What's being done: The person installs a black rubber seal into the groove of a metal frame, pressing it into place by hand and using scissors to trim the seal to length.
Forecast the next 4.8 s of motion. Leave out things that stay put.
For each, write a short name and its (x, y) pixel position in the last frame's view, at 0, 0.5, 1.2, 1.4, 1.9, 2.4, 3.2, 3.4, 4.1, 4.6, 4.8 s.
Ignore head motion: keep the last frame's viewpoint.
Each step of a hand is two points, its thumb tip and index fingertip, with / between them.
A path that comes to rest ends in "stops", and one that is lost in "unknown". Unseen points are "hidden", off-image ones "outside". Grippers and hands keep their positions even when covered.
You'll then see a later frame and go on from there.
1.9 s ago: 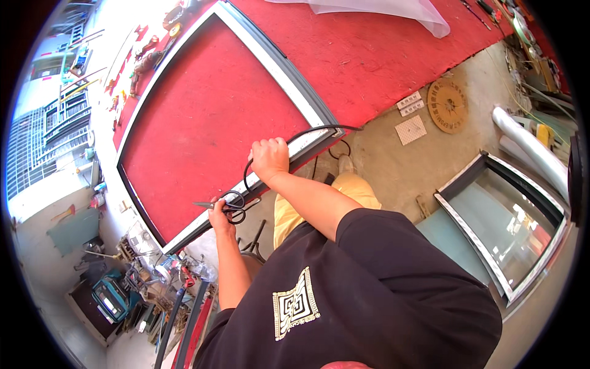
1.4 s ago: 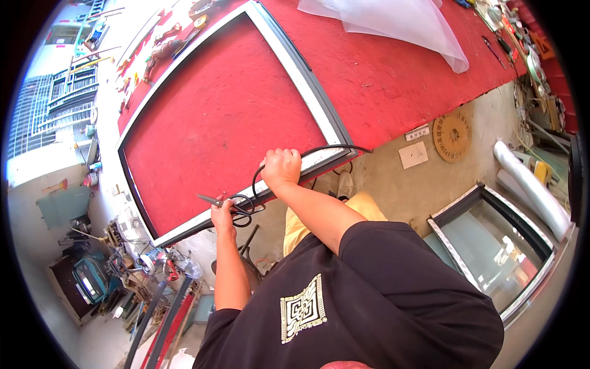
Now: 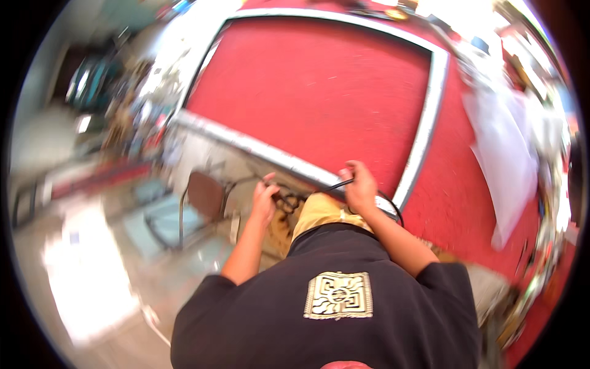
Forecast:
black-handled scissors: (279, 196) (315, 244) (326, 217) (325, 213) (336, 205) (355, 190) (364, 165) (366, 164) (378, 161) stops
black rubber seal strip: (341, 184) (370, 212) (337, 220) (330, 215) (341, 209) (338, 197) (321, 176) (312, 180) (317, 182) stops
left hand: (276, 188)/(275, 175) (301, 234)/(308, 228) (329, 206)/(336, 206) (328, 202)/(336, 203) (334, 192)/(340, 193) (322, 184)/(334, 181) (303, 188)/(307, 181) (274, 178)/(276, 174) (254, 146)/(256, 148) stops
right hand: (344, 169)/(350, 164) (371, 204)/(374, 199) (349, 231)/(352, 220) (344, 226)/(346, 216) (351, 217)/(342, 215) (347, 208)/(353, 202) (355, 170)/(363, 178) (356, 167)/(364, 176) (368, 158)/(374, 172) (369, 158)/(376, 171) (370, 158)/(379, 170)

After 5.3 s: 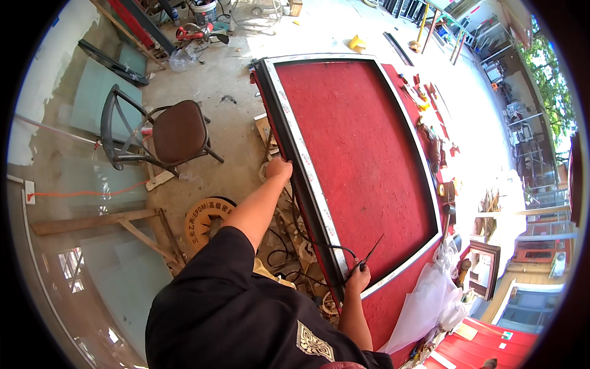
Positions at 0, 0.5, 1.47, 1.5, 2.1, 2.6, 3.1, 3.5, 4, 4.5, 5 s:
black rubber seal strip: (312, 242) (313, 242) (313, 243) (314, 243) (312, 242) (313, 244) (310, 242) (312, 244) (317, 246) (334, 226) (332, 229)
left hand: (290, 160)/(284, 162) (288, 161)/(289, 165) (294, 169)/(290, 173) (295, 168)/(290, 172) (292, 172)/(287, 175) (295, 175)/(289, 178) (294, 179)/(289, 182) (296, 182)/(292, 185) (295, 188)/(291, 190) (302, 192)/(297, 194) (302, 201)/(296, 201)

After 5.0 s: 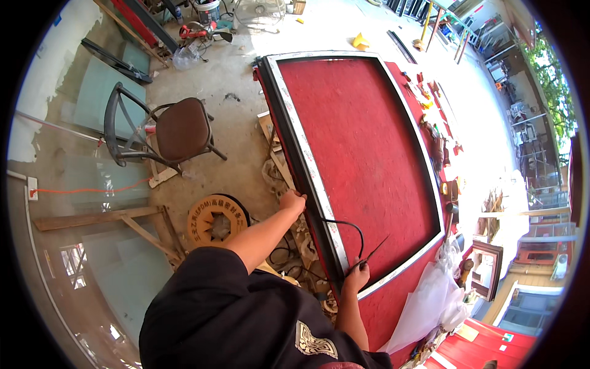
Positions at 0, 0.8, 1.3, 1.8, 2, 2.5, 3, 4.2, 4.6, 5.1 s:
black-handled scissors: (363, 263) (361, 253) (359, 254) (359, 254) (359, 252) (357, 249) (354, 246) stops
left hand: (303, 193)/(298, 193) (304, 192)/(296, 191) (303, 186)/(296, 188) (300, 182)/(295, 184) (301, 186)/(296, 185) (301, 195)/(292, 194) (298, 193)/(292, 192) (304, 204)/(299, 202) (303, 206)/(297, 206) (304, 212)/(297, 207)
right hand: (358, 252)/(355, 261) (353, 250)/(352, 258) (353, 250)/(351, 258) (351, 252)/(350, 260) (351, 250)/(350, 256) (347, 250)/(350, 253) stops

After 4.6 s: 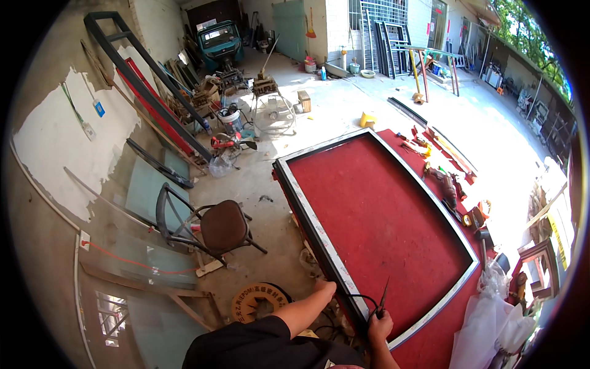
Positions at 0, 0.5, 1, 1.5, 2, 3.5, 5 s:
black-handled scissors: (381, 307) (380, 308) (381, 307) (382, 306) (367, 323) (398, 352) (396, 350)
black rubber seal strip: (356, 295) (357, 299) (358, 299) (358, 298) (347, 321) (367, 335) (362, 336)
left hand: (333, 283)/(328, 283) (335, 288)/(330, 286) (338, 289)/(334, 286) (340, 288)/(333, 287) (333, 292)/(324, 285) (332, 283)/(329, 284) (323, 276)/(323, 279)
right hand: (373, 310)/(377, 312) (373, 310)/(378, 313) (373, 310)/(378, 312) (373, 308)/(379, 312) (362, 331)/(368, 331) (391, 351)/(386, 356) (389, 349)/(385, 354)

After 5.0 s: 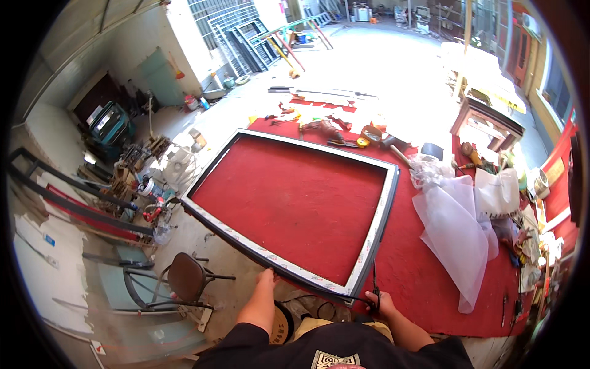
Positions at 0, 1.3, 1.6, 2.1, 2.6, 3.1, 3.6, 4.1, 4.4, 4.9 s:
black rubber seal strip: (336, 294) (344, 294) (344, 294) (342, 293) (344, 294) (342, 293) (342, 293) (343, 298) (346, 294) (350, 300)
left hand: (271, 264)/(274, 267) (289, 270)/(285, 271) (288, 271)/(282, 272) (289, 272)/(282, 273) (295, 275)/(287, 275) (290, 273)/(287, 274) (288, 272)/(289, 274) (289, 274)/(290, 275) (292, 272)/(290, 274) (300, 280)/(304, 285)

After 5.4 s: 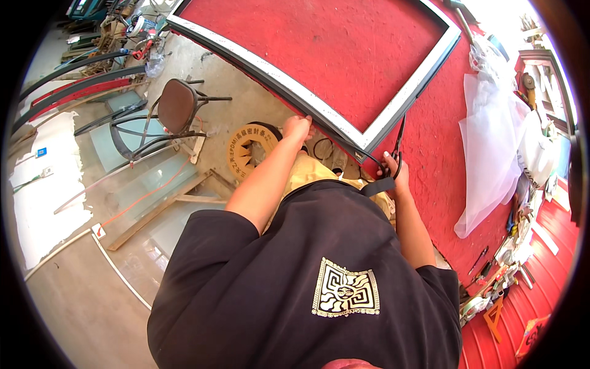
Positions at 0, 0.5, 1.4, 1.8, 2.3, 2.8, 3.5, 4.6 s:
left hand: (310, 114)/(311, 121) (305, 111)/(309, 120) (313, 117)/(313, 123) (320, 122)/(321, 130) (320, 122)/(319, 128) (315, 118)/(316, 126) (321, 125)/(319, 131) (339, 132)/(332, 142)

